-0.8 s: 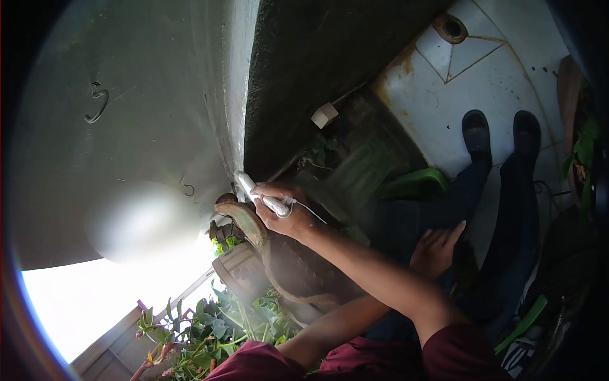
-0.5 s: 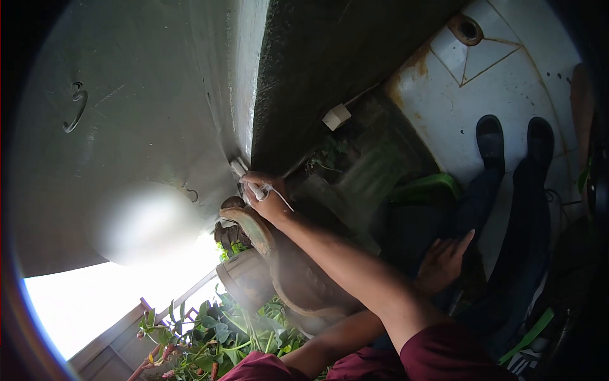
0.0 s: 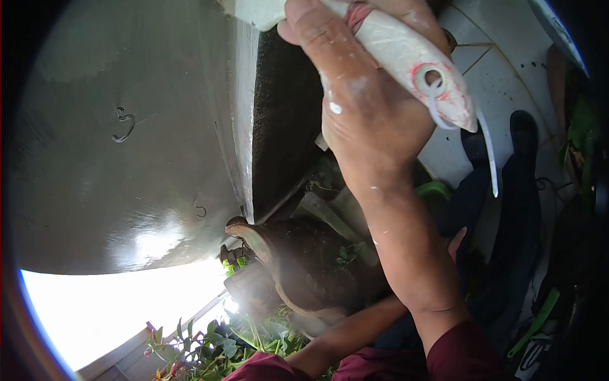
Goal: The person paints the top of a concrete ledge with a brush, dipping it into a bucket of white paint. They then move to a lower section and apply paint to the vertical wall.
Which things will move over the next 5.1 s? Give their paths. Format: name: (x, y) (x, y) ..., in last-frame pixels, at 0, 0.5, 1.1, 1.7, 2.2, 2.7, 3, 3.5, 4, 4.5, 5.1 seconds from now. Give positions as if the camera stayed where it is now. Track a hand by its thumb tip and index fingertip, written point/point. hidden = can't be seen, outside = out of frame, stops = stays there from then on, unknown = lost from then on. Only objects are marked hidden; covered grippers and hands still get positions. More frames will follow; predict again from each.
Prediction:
white paintbrush: (357, 19) (320, 26) hidden hidden hidden hidden hidden outside (303, 48) outside (284, 109)
left hand: (449, 248)/(461, 226) (450, 253)/(464, 232) (455, 251)/(466, 235) (459, 257)/(466, 245) unknown
right hand: (298, 11)/(319, 10) (296, 28)/(302, 21) unknown

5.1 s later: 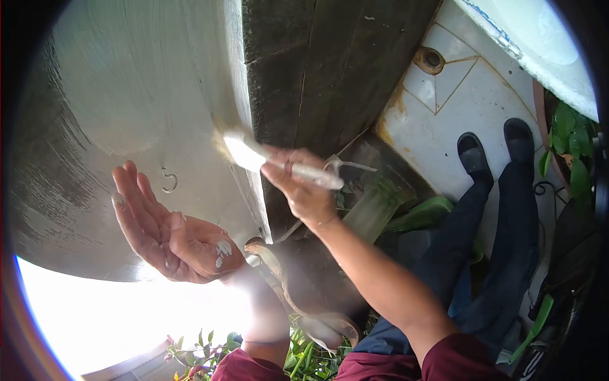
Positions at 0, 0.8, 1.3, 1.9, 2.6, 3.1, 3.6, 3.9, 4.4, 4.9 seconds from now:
white paintbrush: (276, 164) (372, 15) (252, 223) (251, 73) outside outside outside outside hidden hidden
left hand: (177, 222)/(112, 192) (163, 215)/(107, 176) (188, 294)/(134, 270) (276, 283)/(242, 259) (284, 267)/(255, 241) (266, 255)/(239, 227) (260, 264)/(231, 236) (273, 268)/(245, 241) (272, 275)/(259, 246) (280, 278)/(255, 253)
right hand: (264, 170)/(270, 165) outside (251, 230)/(252, 227) (237, 88)/(253, 74) outside unknown

